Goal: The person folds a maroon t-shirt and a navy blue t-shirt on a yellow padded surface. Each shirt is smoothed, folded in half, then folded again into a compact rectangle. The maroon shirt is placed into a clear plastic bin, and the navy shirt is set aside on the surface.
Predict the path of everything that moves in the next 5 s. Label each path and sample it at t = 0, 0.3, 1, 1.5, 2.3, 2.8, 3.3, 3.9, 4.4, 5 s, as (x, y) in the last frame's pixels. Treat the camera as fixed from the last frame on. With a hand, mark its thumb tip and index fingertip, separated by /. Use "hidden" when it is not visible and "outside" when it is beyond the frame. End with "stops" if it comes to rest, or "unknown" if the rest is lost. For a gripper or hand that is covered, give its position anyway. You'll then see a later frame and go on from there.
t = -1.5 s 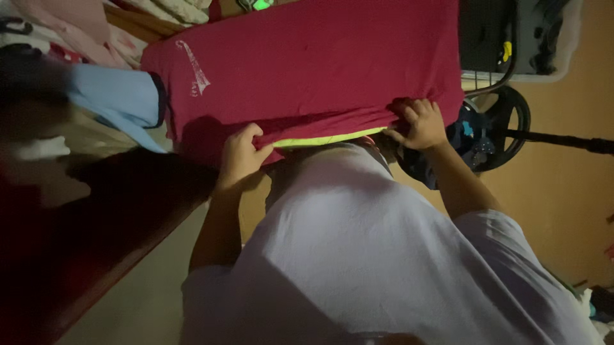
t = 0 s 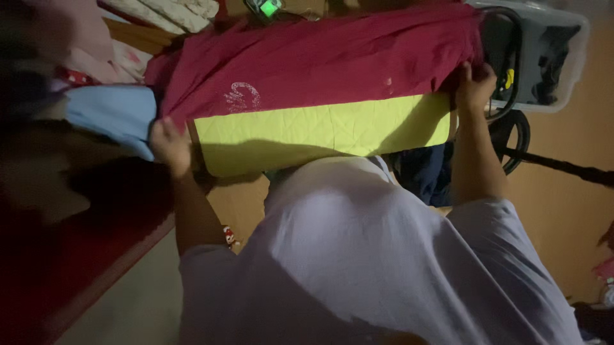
maroon t-shirt: (321, 62) (322, 63) (316, 64) (319, 76) (314, 64) (312, 62) (315, 72) (316, 75) (318, 83) (313, 87)
left hand: (169, 115)/(171, 125) (147, 109)/(155, 106) (138, 100)/(145, 102) (161, 125)/(154, 131) (140, 103)/(148, 114) (171, 127)/(162, 134) (140, 113)/(141, 125) (170, 151)/(150, 167) (185, 139)/(178, 140) (170, 141)/(164, 142)
right hand: (465, 60)/(474, 62) (479, 57)/(491, 57) (457, 71)/(455, 73) (469, 85)/(472, 85) (489, 23)/(487, 29) (455, 52)/(459, 57) (504, 41)/(497, 52) (487, 81)/(487, 85) (475, 75)/(485, 77) (472, 82)/(491, 76)

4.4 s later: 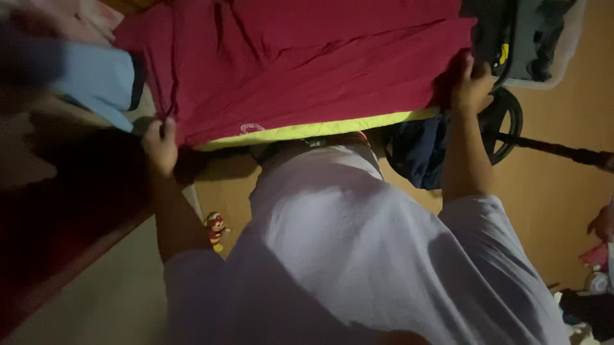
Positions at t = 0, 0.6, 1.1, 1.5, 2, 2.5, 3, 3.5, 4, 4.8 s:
maroon t-shirt: (312, 62) (307, 65) (307, 64) (294, 63) (302, 56) (289, 57) (297, 54) (292, 58) (287, 55) (278, 53)
left hand: (171, 119)/(164, 121) (154, 119)/(149, 121) (292, 115)/(272, 83) (184, 111)/(148, 97) (249, 98)/(234, 73) (177, 85)/(159, 67) (195, 28)/(202, 1) (165, 21)/outside (148, 17)/(142, 3) (187, 118)/(170, 118)
right hand: (473, 57)/(482, 60) (469, 64)/(488, 59) (331, 100)/(342, 68) (408, 71)/(439, 51) (266, 115)/(254, 83) (309, 59)/(330, 22) (238, 25)/outside (253, 16)/outside (252, 27)/(246, 25) (256, 112)/(248, 104)

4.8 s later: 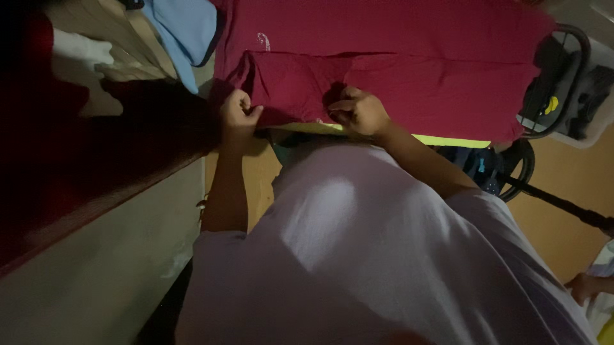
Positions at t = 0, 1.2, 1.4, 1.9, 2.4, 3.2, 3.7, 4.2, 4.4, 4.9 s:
maroon t-shirt: (374, 65) (379, 62) (381, 60) (373, 55) (373, 54) (382, 66) (392, 76) (388, 75) (384, 76) (391, 68)
left hand: (261, 107)/(247, 104) (250, 53)/(241, 42) (248, 49)/(243, 29) (234, 73)/(225, 71) (226, 77)/(218, 81) (234, 93)/(226, 103) (231, 106)/(222, 113) (274, 100)/(266, 95) (340, 109)/(334, 79) (309, 84)/(283, 52)
right hand: (335, 117)/(330, 107) (304, 109)/(301, 76) (304, 108)/(302, 74) (310, 120)/(297, 92) (380, 102)/(390, 75) (451, 131)/(463, 108) (500, 135)/(500, 131) (512, 132)/(515, 120) (451, 106)/(453, 88) (454, 94)/(474, 73)

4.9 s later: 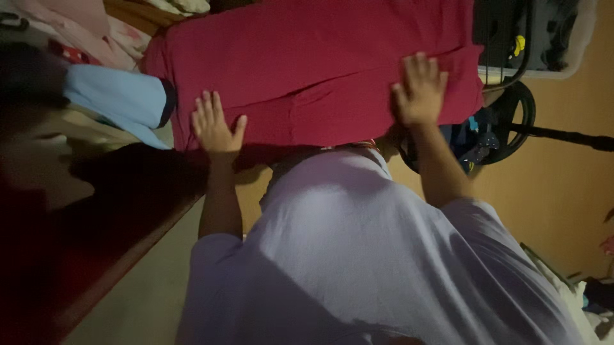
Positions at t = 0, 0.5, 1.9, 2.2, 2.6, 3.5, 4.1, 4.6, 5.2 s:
maroon t-shirt: (321, 75) (320, 65) (315, 70) (321, 66) (311, 62) (324, 89) (321, 94) (321, 88) (311, 75)
left hand: (245, 114)/(213, 90) (260, 63)/(239, 42) (291, 33)/outside (216, 38)/outside (162, 4)/outside (230, 156)/(211, 153) (206, 130)/(193, 128) (158, 64)/(152, 72) (134, 64)/(137, 69)
right hand: (393, 84)/(409, 57) (417, 18)/outside outside outside outside (485, 73)/(484, 65) (487, 41)/(485, 48) outside outside

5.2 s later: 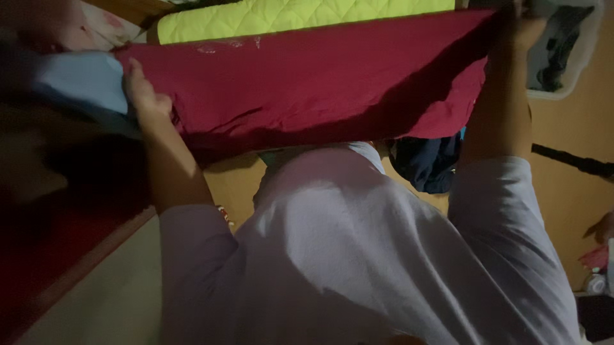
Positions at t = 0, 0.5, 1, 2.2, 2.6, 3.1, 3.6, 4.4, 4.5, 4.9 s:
maroon t-shirt: (317, 84) (325, 84) (321, 85) (313, 94) (315, 89) (332, 87) (339, 91) (330, 92) (329, 90) (323, 91)
left hand: (132, 61)/(135, 65) (145, 55)/(140, 51) (210, 61)/(192, 38) (229, 55)/(218, 23) (233, 52)/(212, 24) (206, 64)/(179, 38) (263, 151)/(252, 125) (210, 92)/(192, 73) (199, 93)/(189, 77) (196, 97)/(195, 87)
right hand: outside/(513, 3) (499, 8)/outside (365, 48)/(371, 22) (378, 43)/(381, 21) (435, 35)/(452, 9) (413, 43)/(432, 16) (288, 142)/(274, 138) (281, 93)/(282, 81) (289, 91)/(290, 81) (290, 84)/(289, 80)

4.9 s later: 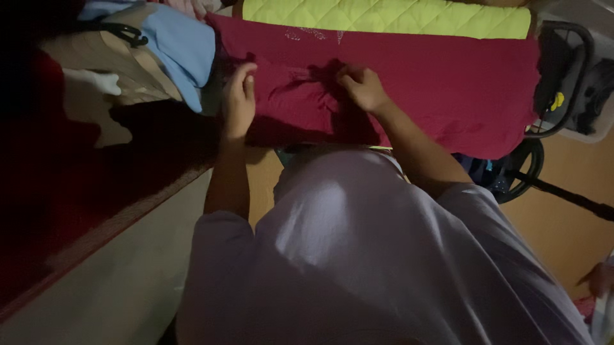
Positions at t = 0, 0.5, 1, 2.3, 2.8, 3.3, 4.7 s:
left hand: (252, 75)/(252, 65) (244, 42)/(245, 49) (240, 32)/(239, 29) (233, 83)/(234, 67) (309, 63)/(294, 31) (308, 75)/(268, 32) (263, 73)/(241, 51)
right hand: (342, 78)/(341, 75) (339, 61)/(345, 55) (345, 31)/(346, 20) (319, 62)/(326, 30) (327, 37)/(328, 19) (332, 32)/(336, 19) (486, 125)/(513, 111)

